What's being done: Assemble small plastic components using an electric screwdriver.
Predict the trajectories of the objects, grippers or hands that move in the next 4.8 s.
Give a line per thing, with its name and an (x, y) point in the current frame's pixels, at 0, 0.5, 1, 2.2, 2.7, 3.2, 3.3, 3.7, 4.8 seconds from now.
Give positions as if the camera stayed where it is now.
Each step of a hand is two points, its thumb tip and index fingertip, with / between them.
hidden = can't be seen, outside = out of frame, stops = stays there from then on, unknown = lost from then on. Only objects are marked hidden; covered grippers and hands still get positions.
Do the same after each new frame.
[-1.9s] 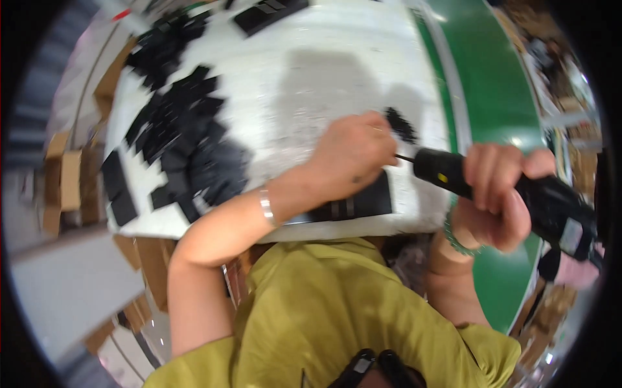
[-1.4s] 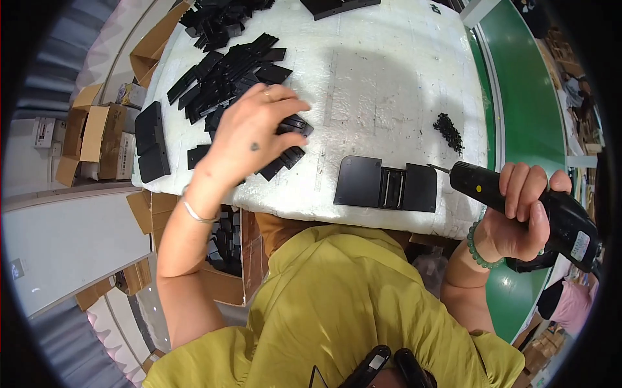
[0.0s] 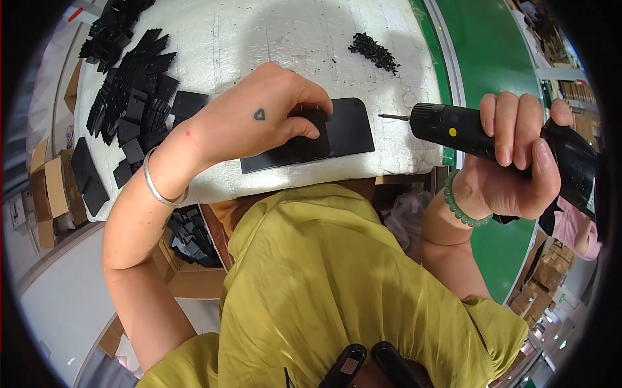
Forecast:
black electric screwdriver: (512, 143) (509, 138) (494, 156) (372, 151) (431, 19) (496, 74) (507, 94) (523, 152) (377, 227)
left hand: (310, 129)/(323, 106) (310, 134)/(329, 107) (308, 137)/(302, 108) (320, 134)/(314, 113) (316, 126)/(300, 93) (338, 80)/(337, 67) (338, 85)/(333, 73) (338, 118)/(326, 105) (313, 135)/(299, 107)
right hand: (541, 162)/(560, 106) (540, 158)/(557, 103) (514, 171)/(550, 77) (290, 152)/(340, 99) (384, 10)/outside (485, 62)/(511, 15) (523, 120)/(550, 43) (523, 197)/(581, 131) (311, 240)/(364, 190)

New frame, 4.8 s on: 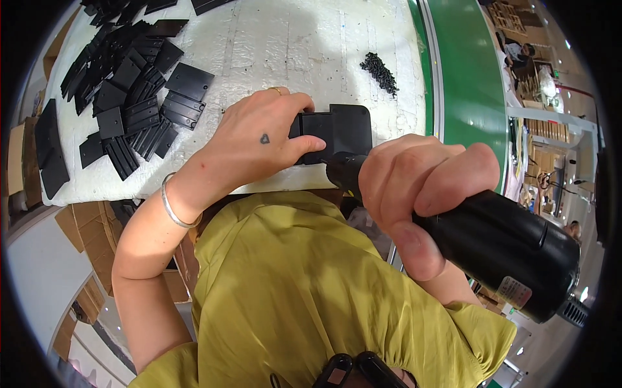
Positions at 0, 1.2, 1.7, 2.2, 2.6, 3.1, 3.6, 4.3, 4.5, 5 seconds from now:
black electric screwdriver: (457, 228) (432, 85) (496, 129) (420, 106) (429, 105) (464, 131) (504, 144) (486, 80) (497, 94) (520, 129)
black plastic folding assembly: (309, 136) (342, 55) (408, 106) (36, 158) (46, 223) hidden hidden hidden hidden hidden
black plastic folding assembly: (50, 147) (50, 147) (50, 147) (50, 147) (50, 198) hidden hidden hidden hidden hidden
black plastic folding assembly: (212, 4) (212, 4) (212, 4) (212, 4) (212, 4) (212, 4) (331, 16) (315, 143) stops
left hand: (317, 141)/(304, 110) (320, 80)/(304, 38) (75, 80)/(141, 76) (43, 182)/(45, 172) (51, 251)/(52, 240) (199, 30)/outside (262, 67)/(292, 4) (336, 96)/(339, 66) (362, 81)/(367, 66) (377, 96)/(374, 74)
right hand: (390, 242)/(440, 199) (347, 110)/(366, 46) (448, 159)/(435, 99) (410, 92)/(394, 49) (417, 95)/(401, 51) (449, 131)/(431, 76) (503, 132)/(511, 103) (471, 56)/(480, 43) (494, 76)/(499, 57) (529, 130)/(539, 93)

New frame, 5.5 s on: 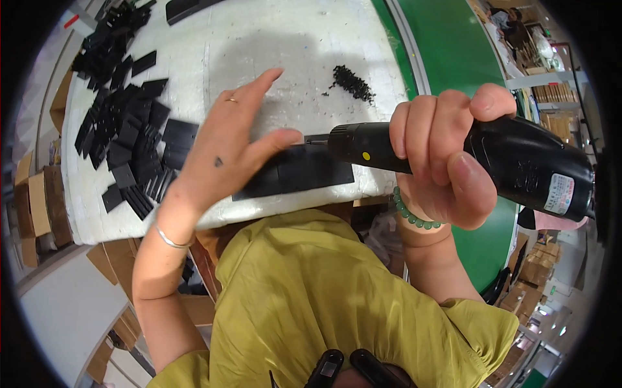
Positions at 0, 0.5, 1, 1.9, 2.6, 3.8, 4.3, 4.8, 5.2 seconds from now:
black electric screwdriver: (466, 157) (407, 149) (384, 148) (442, 65) (489, 108) (379, 238) (356, 240) (434, 197) (358, 116)
black plastic folding assembly: (294, 170) (295, 174) (297, 173) (296, 167) (296, 167) (294, 163) (296, 164) (282, 123) (271, 129)
left hand: (302, 153)/(279, 85) (300, 167)/(289, 144) (301, 164)/(293, 143) (315, 108)/(315, 90) (333, 111)/(332, 103) (299, 169)/(284, 139) (301, 170)/(286, 143) (274, 141)/(260, 107) (238, 138)/(257, 107)
right hand: (460, 166)/(482, 83) (330, 151)/(348, 95) (294, 157)/(332, 115) (412, 47)/(422, 27) (498, 104)/(512, 60) (342, 250)/(380, 204) (315, 261)/(347, 224) (409, 212)/(439, 144) (289, 160)/(301, 92)

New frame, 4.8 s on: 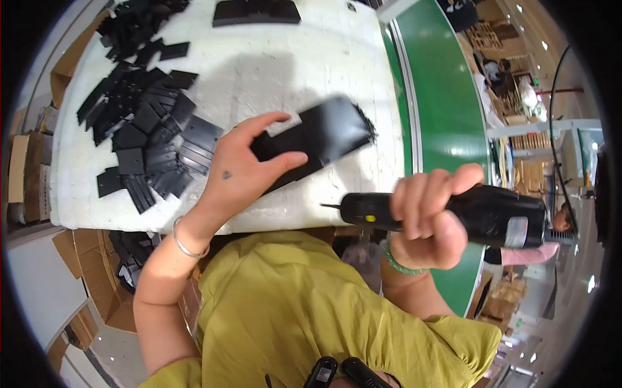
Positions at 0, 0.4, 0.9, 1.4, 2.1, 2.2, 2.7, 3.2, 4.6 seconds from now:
black electric screwdriver: (447, 213) (390, 151) (424, 163) (442, 115) (464, 138) (473, 148) (486, 185) (487, 177) (435, 179)
black plastic folding assembly: (309, 144) (320, 147) (328, 148) (67, 173) stops
black plastic folding assembly: (257, 12) (257, 12) (257, 12) (257, 12) (257, 12) (257, 12) (257, 12) (251, 15) (294, 182)
left hand: (299, 158)/(288, 125) (287, 148)/(299, 125) (244, 222)/(242, 174) (60, 204)/(53, 199) (339, 137)/(344, 120) (345, 139)/(352, 126) (340, 140)/(351, 129) outside (300, 179)/(269, 161)
right hand: (430, 223)/(452, 178) (330, 177)/(346, 122) (346, 203)/(369, 116) (427, 93)/(437, 83) (468, 121)/(476, 104) (481, 135)/(492, 113) (480, 189)/(502, 159) (485, 172)/(499, 151) (381, 173)/(409, 120)

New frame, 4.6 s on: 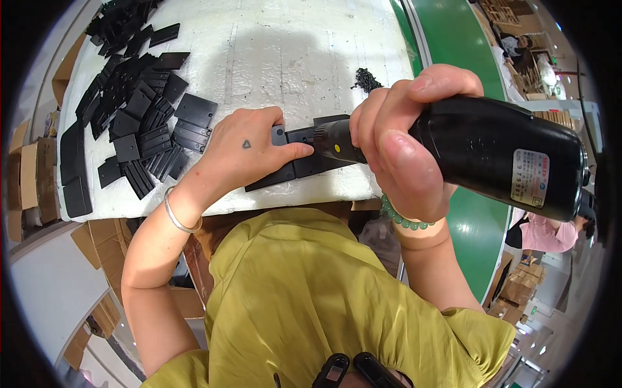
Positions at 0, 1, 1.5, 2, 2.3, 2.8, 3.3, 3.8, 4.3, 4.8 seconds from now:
black electric screwdriver: (457, 144) (480, 82) (454, 68) (502, 112) (515, 128) (518, 133) (502, 176) (436, 213) (408, 213) (465, 187)
black plastic folding assembly: (299, 155) (307, 152) (306, 154) (306, 154) (306, 154) (306, 154) (306, 154) (307, 153) (306, 152) (300, 115)
left hand: (306, 151)/(272, 135) (303, 154)/(276, 129) (316, 116)/(307, 97) (361, 100)/(358, 90) (367, 101)/(366, 90) (375, 98)/(379, 83) (313, 104)/(314, 82) (315, 155)/(302, 127) (316, 154)/(303, 128) (300, 123)/(286, 91)
right hand: (386, 136)/(417, 68) (461, 57)/(474, 34) (428, 46)/(443, 37) (506, 98)/(518, 75) (533, 129)/(548, 102) (535, 134)/(552, 108) (523, 193)/(548, 159) (390, 224)/(439, 190) (352, 226)/(404, 195) (450, 189)/(475, 140)

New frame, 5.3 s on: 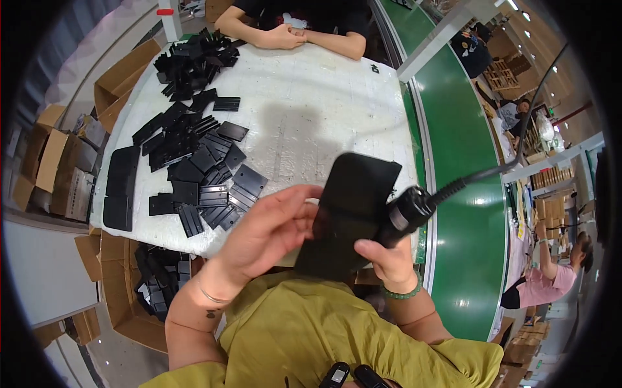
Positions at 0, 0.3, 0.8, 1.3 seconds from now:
black electric screwdriver: (400, 219) (432, 229) (423, 208) (437, 192)
black plastic folding assembly: (348, 215) (384, 220) (101, 195) hidden
left hand: (295, 197)/(313, 179) (244, 208)/(260, 187) (104, 213)/(108, 206) (100, 297)/(89, 293)
right hand: (357, 250)/(366, 203) (391, 258)/(399, 201) (419, 194)/(417, 173) (434, 176)/(434, 165)

